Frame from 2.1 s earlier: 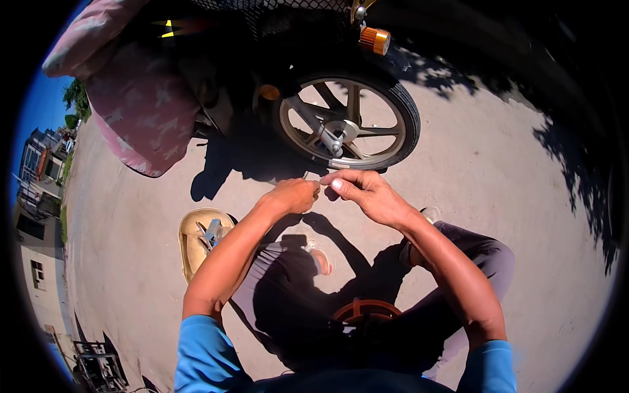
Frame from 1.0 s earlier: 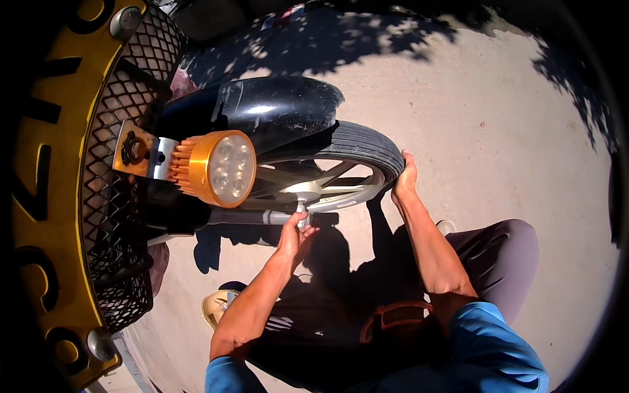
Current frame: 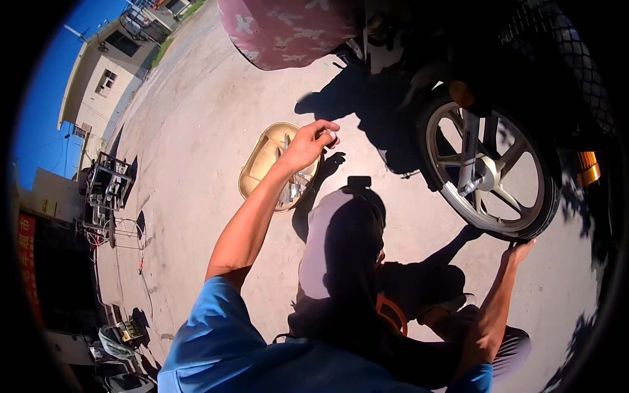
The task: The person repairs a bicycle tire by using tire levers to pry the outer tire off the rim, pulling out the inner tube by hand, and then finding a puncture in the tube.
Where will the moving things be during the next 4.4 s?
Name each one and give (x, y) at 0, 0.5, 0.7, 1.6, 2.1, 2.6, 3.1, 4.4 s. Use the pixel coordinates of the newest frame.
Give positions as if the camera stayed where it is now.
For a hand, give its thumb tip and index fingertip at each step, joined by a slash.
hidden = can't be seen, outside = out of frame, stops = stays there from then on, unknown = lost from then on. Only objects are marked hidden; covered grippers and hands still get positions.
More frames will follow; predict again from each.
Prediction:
small chrome wrench: hidden (329, 234) (333, 233) (463, 219) (474, 224) (470, 217) (469, 219) (464, 218)
left hand: (333, 135)/(338, 131) (325, 246)/(324, 246) (335, 245)/(332, 245) (445, 218)/(447, 216) (473, 221)/(473, 229) (470, 213)/(467, 221) (466, 221)/(464, 227) (460, 225)/(460, 230)
right hand: (535, 240)/(530, 229) (533, 249)/(525, 246) (543, 253)/(535, 248) (552, 234)/(562, 230) (543, 222)/(555, 214) (543, 217)/(554, 207) (542, 213)/(552, 204) (540, 213)/(548, 205)

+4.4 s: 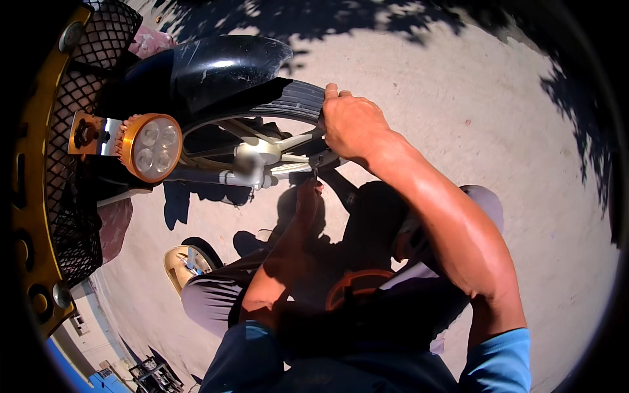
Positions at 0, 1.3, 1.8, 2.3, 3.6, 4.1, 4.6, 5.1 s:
small chrome wrench: (316, 177) (313, 157) (320, 256) hidden hidden hidden (315, 194) (318, 191)
left hand: (318, 186)/(324, 188) (329, 139)/(329, 140) (323, 276)/(322, 268) (284, 339)/(286, 335) (330, 159)/(326, 148) (325, 154)/(327, 148) (326, 151)/(322, 152) (332, 154)/(332, 148)
right hand: (332, 121)/(338, 99) (338, 119)/(347, 96) (332, 116)/(337, 97) (348, 119)/(354, 81) (351, 138)/(359, 98) (335, 119)/(354, 97) (332, 102)/(352, 107) (329, 102)/(349, 106)

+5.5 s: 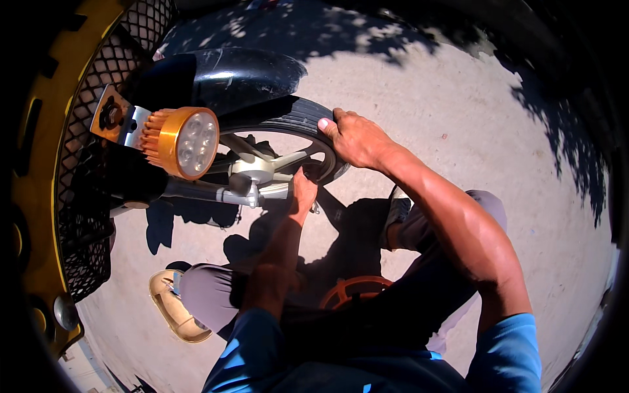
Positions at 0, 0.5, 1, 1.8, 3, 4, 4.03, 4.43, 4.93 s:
small chrome wrench: (314, 204) (305, 224) (308, 247) stops
left hand: (316, 168)/(315, 169) (304, 179)/(301, 179) (315, 171)/(317, 165) (321, 176)/(316, 166) (325, 178)/(320, 169) (313, 170)/(314, 164) (310, 168)/(313, 163) (311, 172)/(307, 168) (316, 173)/(316, 168)

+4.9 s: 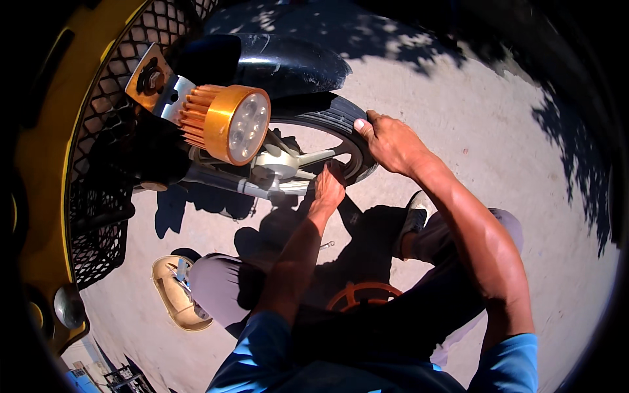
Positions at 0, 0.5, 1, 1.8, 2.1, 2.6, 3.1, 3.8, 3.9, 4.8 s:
front wheel with black tire: (287, 150) (287, 150) (287, 150) (296, 149) (288, 151) (294, 148) (285, 148) (291, 137) (298, 133) (278, 152)
left hand: (337, 174)/(337, 169) (337, 172)/(335, 163) (335, 173)/(332, 173) (266, 181)/(274, 177) (278, 188)/(273, 188) (283, 190)/(283, 185) (218, 230)/(216, 234) (257, 232)/(261, 236) (262, 223)/(264, 222) (197, 228)/(202, 231)
right hand: (360, 120)/(371, 124) (359, 119)/(370, 125) (361, 120)/(372, 123) (387, 150)/(370, 145) (377, 111)/(364, 122) (365, 143)/(380, 121) (360, 134)/(371, 112) (380, 117)/(392, 96) (391, 115)/(402, 98) (328, 103)/(345, 76)

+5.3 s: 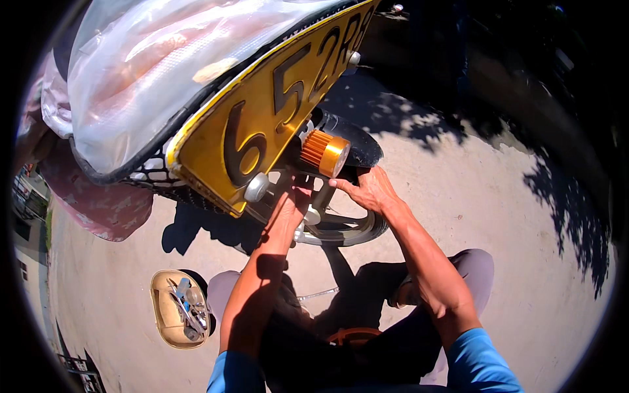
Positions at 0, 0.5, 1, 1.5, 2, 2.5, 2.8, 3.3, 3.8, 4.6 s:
left hand: (299, 170)/(303, 166) (299, 161)/(304, 158) (360, 242)/(345, 219) (373, 223)/(360, 210) (374, 205)/(366, 203) (346, 209)/(330, 199) (379, 223)/(377, 215) (345, 196)/(341, 199) (325, 183)/(326, 185) (242, 384)/(231, 381)
right hand: (332, 184)/(347, 158) (341, 184)/(355, 164) (390, 211)/(370, 211) (390, 191)/(380, 203) (373, 227)/(381, 222) (380, 225)/(393, 210) (374, 222)/(384, 214) (374, 221)/(387, 203) (366, 216)/(384, 205) (397, 212)/(405, 208)

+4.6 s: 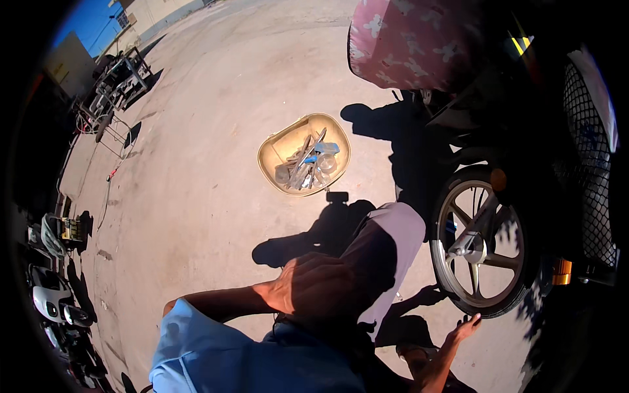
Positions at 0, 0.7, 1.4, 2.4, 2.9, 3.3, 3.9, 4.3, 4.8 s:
long steel tire lever: hidden (306, 152) (303, 146) (423, 310) (462, 334) (481, 354) (488, 341) (489, 337) (481, 326)
shiny steel tire lever: hidden (297, 154) (314, 147) (410, 333) (415, 342) (420, 349) stops
left hand: (338, 289)/(346, 282) (294, 177)/(287, 174) (303, 161)/(298, 160) (408, 309)/(404, 309) (493, 291)/(493, 270) (508, 289)/(505, 279) (510, 293)/(512, 273) (512, 289)/(512, 271) (510, 290)/(507, 277)
right hand: (481, 314)/(480, 317) (431, 326)/(437, 325) (436, 314)/(441, 311) (410, 325)/(418, 332) (446, 341)/(445, 345) (471, 357)/(465, 361) (481, 343)/(479, 345) (483, 337)/(485, 336) (471, 325)/(462, 329)

